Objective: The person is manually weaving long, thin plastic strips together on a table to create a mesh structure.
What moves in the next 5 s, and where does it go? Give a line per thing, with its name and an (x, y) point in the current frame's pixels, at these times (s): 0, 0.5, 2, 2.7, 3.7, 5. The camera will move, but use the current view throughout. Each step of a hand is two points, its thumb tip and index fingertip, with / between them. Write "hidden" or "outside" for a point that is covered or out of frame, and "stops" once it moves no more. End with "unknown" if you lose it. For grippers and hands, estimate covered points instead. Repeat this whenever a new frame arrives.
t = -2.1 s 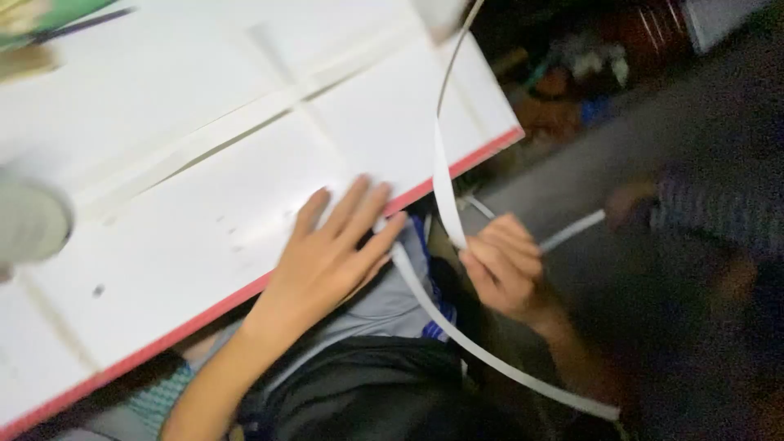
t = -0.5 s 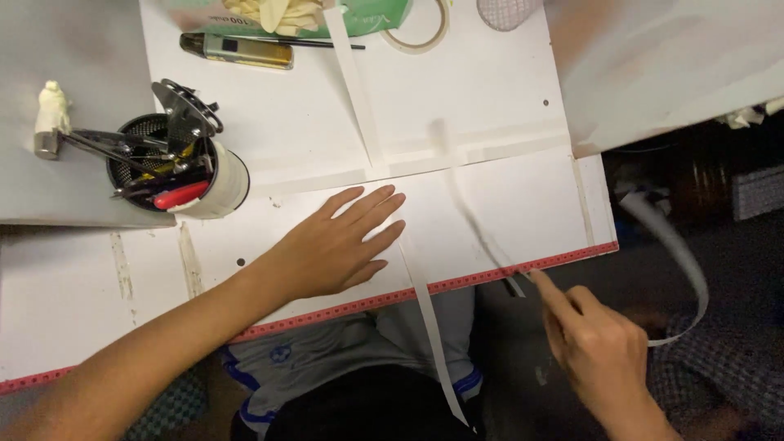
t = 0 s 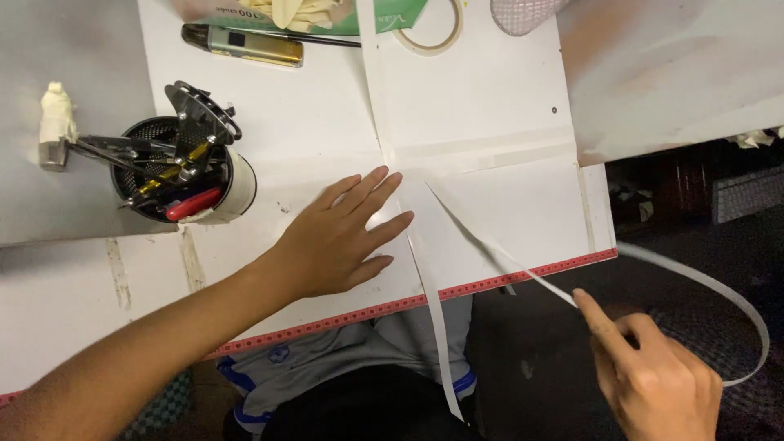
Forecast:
long curled white plastic strip: (576, 301) (585, 316) (498, 321) (448, 292) (417, 251) (406, 250)
long white plastic strip: (403, 214) (406, 212) (405, 215) (402, 208) (386, 201) (377, 191)
left hand: (392, 258)/(409, 218) (392, 259)/(409, 220) (392, 256)/(409, 217) (392, 259)/(408, 217) (375, 232)/(384, 207) (363, 225)/(384, 204)
right hand: (615, 321)/(584, 286) (595, 336)/(590, 311) (503, 322)/(504, 334) (448, 283)/(441, 309) (411, 227)/(401, 210) (408, 163)/(413, 170)

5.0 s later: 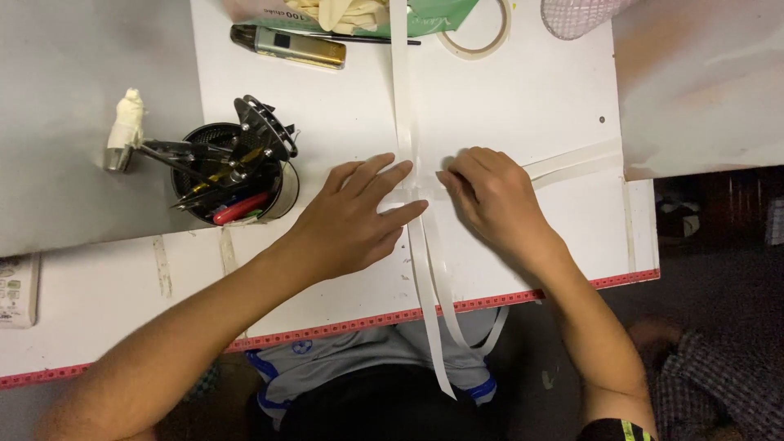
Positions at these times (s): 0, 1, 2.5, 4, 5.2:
left hand: (394, 229)/(417, 209) (413, 216)/(427, 176) (428, 161)/(443, 109) (412, 195)/(414, 161) (412, 198)/(434, 140)
right hand: (445, 170)/(450, 177) (435, 238)/(426, 193) (466, 215)/(436, 193) (453, 222)/(427, 194) (449, 224)/(424, 196)

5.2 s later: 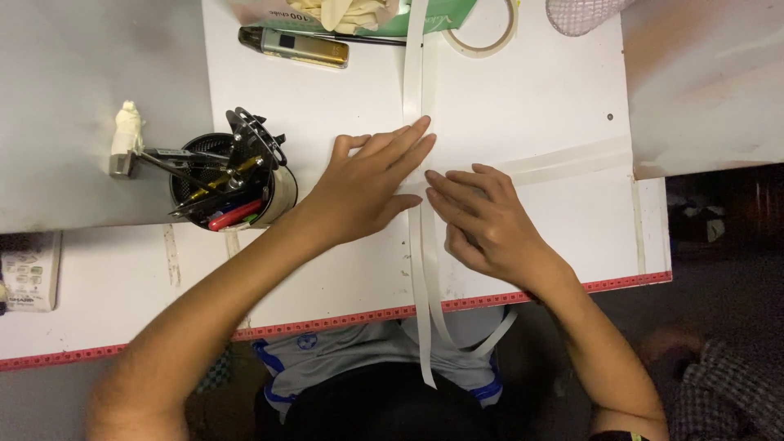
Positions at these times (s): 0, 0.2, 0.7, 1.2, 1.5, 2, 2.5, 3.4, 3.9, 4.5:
long white plastic strip: (458, 187) (458, 187) (458, 187) (458, 187) (456, 187) (454, 191) (466, 196) (451, 193) (442, 200) (425, 182)
left hand: (412, 198)/(434, 140) (413, 200)/(437, 162) (418, 201)/(426, 164) (420, 198)/(427, 173) (421, 198)/(427, 173) (420, 199)/(425, 177) (417, 199)/(428, 179) (416, 195)/(428, 181) (414, 197)/(426, 183) (415, 199)/(418, 187)
right hand: (449, 224)/(424, 195) (454, 225)/(426, 205) (489, 189)/(476, 164) (480, 168)/(497, 173) (481, 163)/(494, 164) (561, 183)/(537, 192) (538, 188)/(550, 206) (475, 227)/(469, 195) (456, 212)/(448, 204) (432, 196)/(440, 190)

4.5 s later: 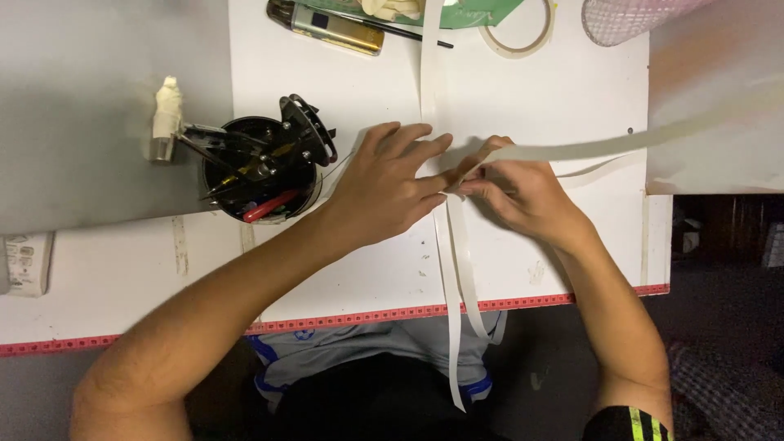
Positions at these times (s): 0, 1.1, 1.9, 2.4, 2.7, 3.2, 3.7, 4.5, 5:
long curled white plastic strip: (462, 257) (420, 260) (445, 259) (472, 255) stops
long white plastic strip: (462, 181) (438, 185) (476, 209) (481, 189) (479, 184) (486, 183) (485, 186) stops
left hand: (444, 197)/(447, 184) (429, 224)/(406, 225) (427, 220)/(429, 216) (429, 201)/(432, 201) (434, 194)/(430, 185) (434, 191)/(441, 170) (444, 210)/(447, 156) (452, 200)/(460, 164) (456, 198)/(464, 161)
right hand: (461, 195)/(470, 189) (428, 189)/(448, 174) (504, 201)/(525, 172) (503, 193)/(511, 171) (489, 186)/(494, 170) (491, 183)/(479, 175) (486, 187)/(484, 173) (481, 187)/(479, 174) (470, 194)/(479, 173)

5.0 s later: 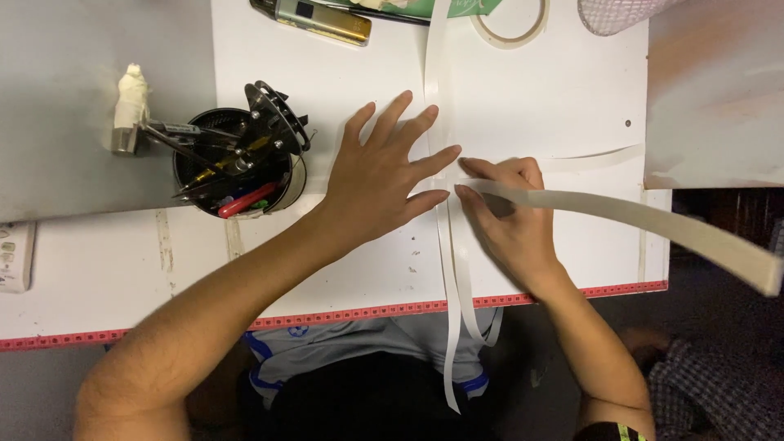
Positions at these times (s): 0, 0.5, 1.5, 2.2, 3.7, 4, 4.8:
left hand: (445, 192)/(453, 155) (443, 191)/(449, 160) (442, 188)/(454, 126) (437, 182)/(452, 139) (437, 186)/(446, 146) stops
right hand: (459, 188)/(469, 166) (449, 196)/(457, 166) (446, 193)/(446, 161) (449, 198)/(463, 152) (440, 198)/(458, 148) (444, 197)/(460, 148) (440, 208)/(456, 145)

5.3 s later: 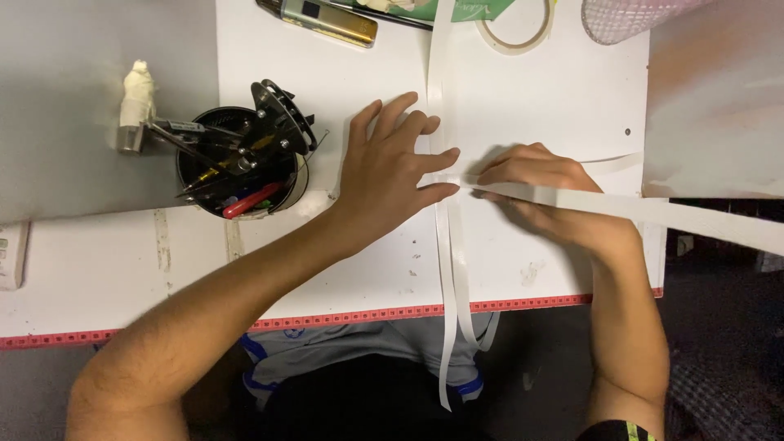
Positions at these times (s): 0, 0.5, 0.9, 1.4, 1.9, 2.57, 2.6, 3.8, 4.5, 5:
long white plastic strip: (473, 185) (467, 179) (468, 177) (455, 182) (459, 183) (451, 182) (449, 182) (451, 186) (446, 178) (443, 182)
left hand: (450, 186)/(449, 161) (452, 187)/(449, 161) (457, 183)/(444, 165) (454, 154)/(435, 144) (450, 154)/(438, 142) (454, 185)/(450, 161) (454, 191)/(451, 162) (414, 195)/(442, 192) (416, 169)/(448, 150) (415, 167)/(446, 153)
right hand: (485, 195)/(476, 194) (468, 185)/(471, 176) (462, 185)/(467, 172) (461, 200)/(451, 179) (491, 221)/(472, 198) (484, 225)/(459, 196) (483, 224)/(461, 196) (490, 212)/(473, 198) (480, 207)/(460, 199) (460, 182)/(466, 181)

